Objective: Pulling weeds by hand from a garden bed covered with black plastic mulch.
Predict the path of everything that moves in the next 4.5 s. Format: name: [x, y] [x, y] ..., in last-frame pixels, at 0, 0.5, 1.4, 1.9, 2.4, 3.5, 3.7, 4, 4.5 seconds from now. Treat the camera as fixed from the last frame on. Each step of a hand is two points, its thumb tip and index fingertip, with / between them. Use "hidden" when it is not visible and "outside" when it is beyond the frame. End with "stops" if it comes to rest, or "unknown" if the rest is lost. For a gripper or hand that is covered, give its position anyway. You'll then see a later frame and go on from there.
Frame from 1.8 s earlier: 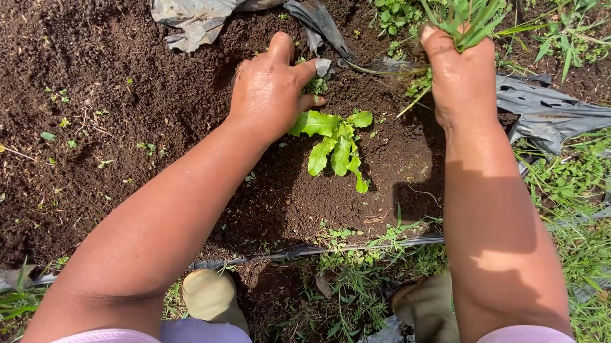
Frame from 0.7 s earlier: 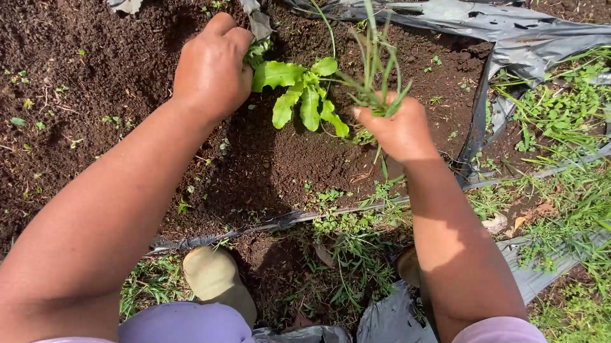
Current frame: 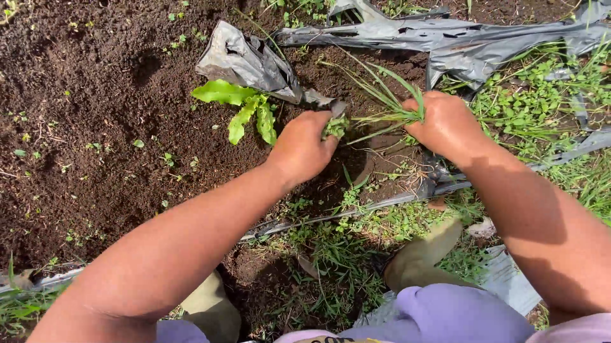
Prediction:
bunch of long grassy weeds: [393, 110] [395, 52] outside outside outside outside outside outside outside
small clump of leafy weeds: [335, 127] [312, 149] [348, 31] [365, 110] [350, 78] hidden hidden hidden hidden
crumpled end of black plastic mulch: [248, 65] [265, 50] stops
long torn strip of black plastic mulch: [458, 48] [458, 48] [458, 48] [422, 58] [469, 29] stops
left hand: [330, 142]/[332, 122] [332, 154]/[298, 102] [355, 43]/[338, 8] [356, 115]/[357, 105] [358, 83]/[346, 33] [318, 6]/[323, 11] outside/[322, 3] [316, 7]/[318, 10] outside
right hand: [413, 130]/[409, 113] [394, 70]/[395, 54] outside outside outside [402, 15]/[400, 9] outside [369, 8]/[362, 8] outside

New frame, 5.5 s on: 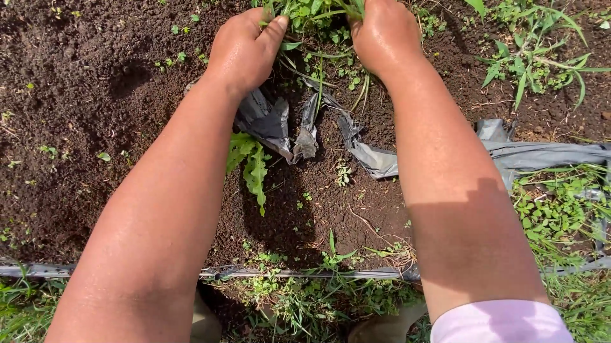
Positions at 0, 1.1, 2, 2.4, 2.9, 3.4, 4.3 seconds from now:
bunch of long grassy weeds: [346, 11] outside outside [340, 28] [325, 20] [340, 52] [399, 19]
broadleaf weed clump: [305, 11] [305, 11] [305, 11] [305, 11] [305, 11] [305, 11] outside
left hand: [285, 17]/[274, 12] [281, 24]/[284, 41] [276, 24]/[279, 35] [281, 24]/[265, 47] [285, 27]/[274, 47] outside outside
right hand: [364, 23]/[363, 23] [329, 29]/[331, 20] [296, 15]/[303, 8] [350, 58]/[348, 27] [334, 61]/[330, 47] [336, 78]/[354, 68] [365, 38]/[397, 42]

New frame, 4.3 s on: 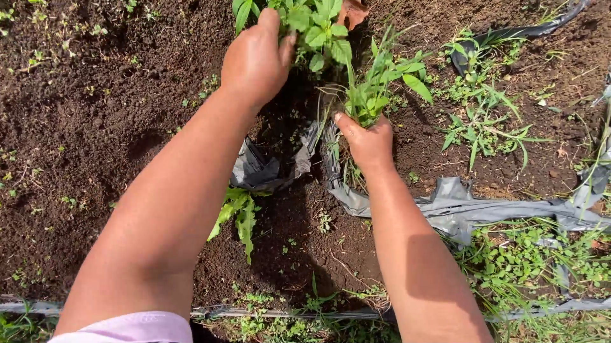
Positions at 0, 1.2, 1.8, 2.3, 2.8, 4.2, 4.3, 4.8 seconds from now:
bunch of long grassy weeds: [364, 103] [362, 113] [361, 114] [361, 111] [419, 116] [344, 96] [349, 97] [285, 137]
broadleaf weed clump: [315, 29] outside outside outside [345, 68] [309, 133] [311, 125] [299, 114]
left hand: [293, 44]/[276, 44] [318, 66]/[297, 48] [276, 15]/[281, 18] [277, 18]/[287, 16] [322, 90]/[322, 97] [265, 108]/[272, 82] [268, 102]/[272, 81] [253, 104]/[262, 100]
right hand: [336, 118]/[365, 116] [348, 128]/[367, 134] [338, 120]/[375, 126] [338, 125]/[363, 126] [394, 113]/[418, 126] [377, 111]/[368, 107] [376, 109]/[370, 110] [300, 151]/[302, 127]

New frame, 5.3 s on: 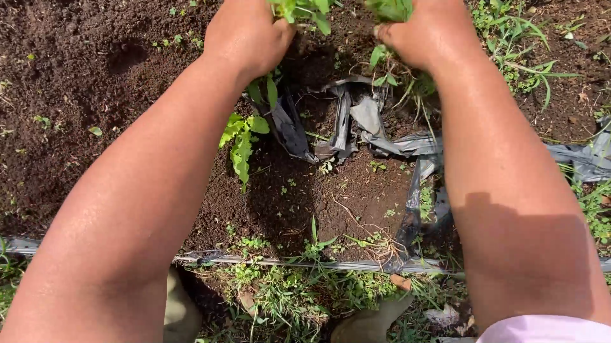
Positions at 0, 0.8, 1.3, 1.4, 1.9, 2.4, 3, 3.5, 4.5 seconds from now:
bunch of long grassy weeds: [393, 19] [381, 170] [393, 172] [375, 184] [420, 198] [369, 185] [287, 221] [54, 310] hidden
broadleaf weed clump: [302, 11] [358, 178] [347, 167] [351, 193] [392, 216] [347, 198] [260, 228] [45, 302] hidden
left hand: [283, 24]/[273, 31] [329, 178]/[330, 168] [335, 186]/[329, 165] [350, 204]/[336, 164] [370, 212]/[401, 187] [371, 206]/[379, 199] [229, 216]/[246, 208] [58, 280]/[51, 233] [427, 188]/[439, 148]
right hand: [385, 44]/[394, 41] [399, 192]/[393, 176] [396, 211]/[398, 180] [394, 233]/[394, 174] [509, 248]/[496, 219] [538, 258]/[525, 235] [469, 242]/[460, 221] [452, 243]/[442, 222] [453, 178]/[467, 151]

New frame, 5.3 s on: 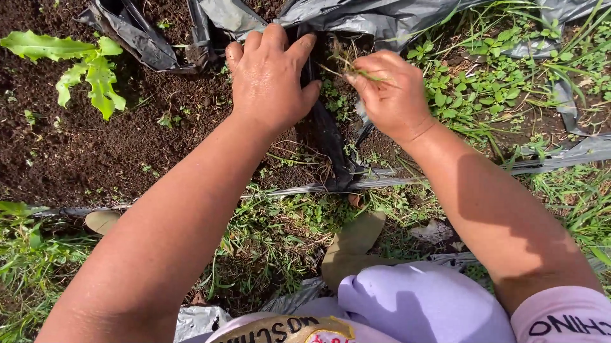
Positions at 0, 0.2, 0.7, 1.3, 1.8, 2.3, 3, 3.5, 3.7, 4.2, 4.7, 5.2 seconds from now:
long torn strip of black plastic mulch: [363, 16] [363, 16] [363, 16] [374, 28] [378, 34] [404, 41] stops
tuft of grass weeds with roots: [351, 67] [364, 61] [315, 98] [337, 123] [468, 104] [390, 93] [411, 65] [408, 52] [449, 53] [416, 85] [473, 76] [508, 96]
left hand: [320, 86]/[309, 35] [310, 93]/[310, 39] [299, 108]/[304, 52] [335, 71]/[331, 45] [360, 55]/[359, 48] [386, 111]/[384, 103] [374, 103]/[373, 95] [361, 99]/[365, 97] [380, 105]/[375, 103] [377, 105]/[374, 95] [387, 101]/[389, 72] [376, 87]/[384, 96]
right hand: [355, 69]/[356, 64] [363, 76]/[376, 81] [346, 98]/[333, 95] [365, 124]/[353, 110] [438, 123]/[442, 109] [395, 120]/[402, 99] [398, 93]/[437, 45] [395, 74]/[417, 67] [433, 63]/[459, 74] [420, 115]/[433, 66] [446, 95]/[476, 112] [485, 126]/[517, 130]

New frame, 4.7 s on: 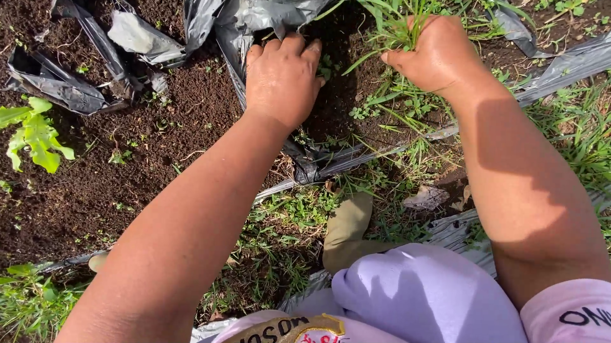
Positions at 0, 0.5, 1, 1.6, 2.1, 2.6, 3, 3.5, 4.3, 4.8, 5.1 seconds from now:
tuft of grass weeds with roots: [396, 30] [435, 42] [383, 73] [415, 64] [365, 88] [373, 80] [395, 61] [478, 24] [404, 69] [473, 65] [425, 67]
left hand: [321, 81]/[315, 52] [307, 70]/[318, 77] [334, 64]/[329, 73] [331, 91]/[327, 90] [303, 91]/[324, 89] [332, 85]/[326, 88] [333, 86]/[326, 86] [333, 82]/[331, 91] [330, 79]/[330, 66] [333, 82]/[342, 85] [358, 74]/[353, 75]
right hand: [380, 58]/[413, 67] [424, 78]/[458, 74] [393, 90]/[401, 99] [409, 102]/[452, 109] [386, 110]/[392, 85] [383, 103]/[389, 85] [387, 85]/[402, 81] [444, 32]/outside [404, 99]/[426, 69] [443, 92]/[462, 69] [409, 92]/[436, 94]

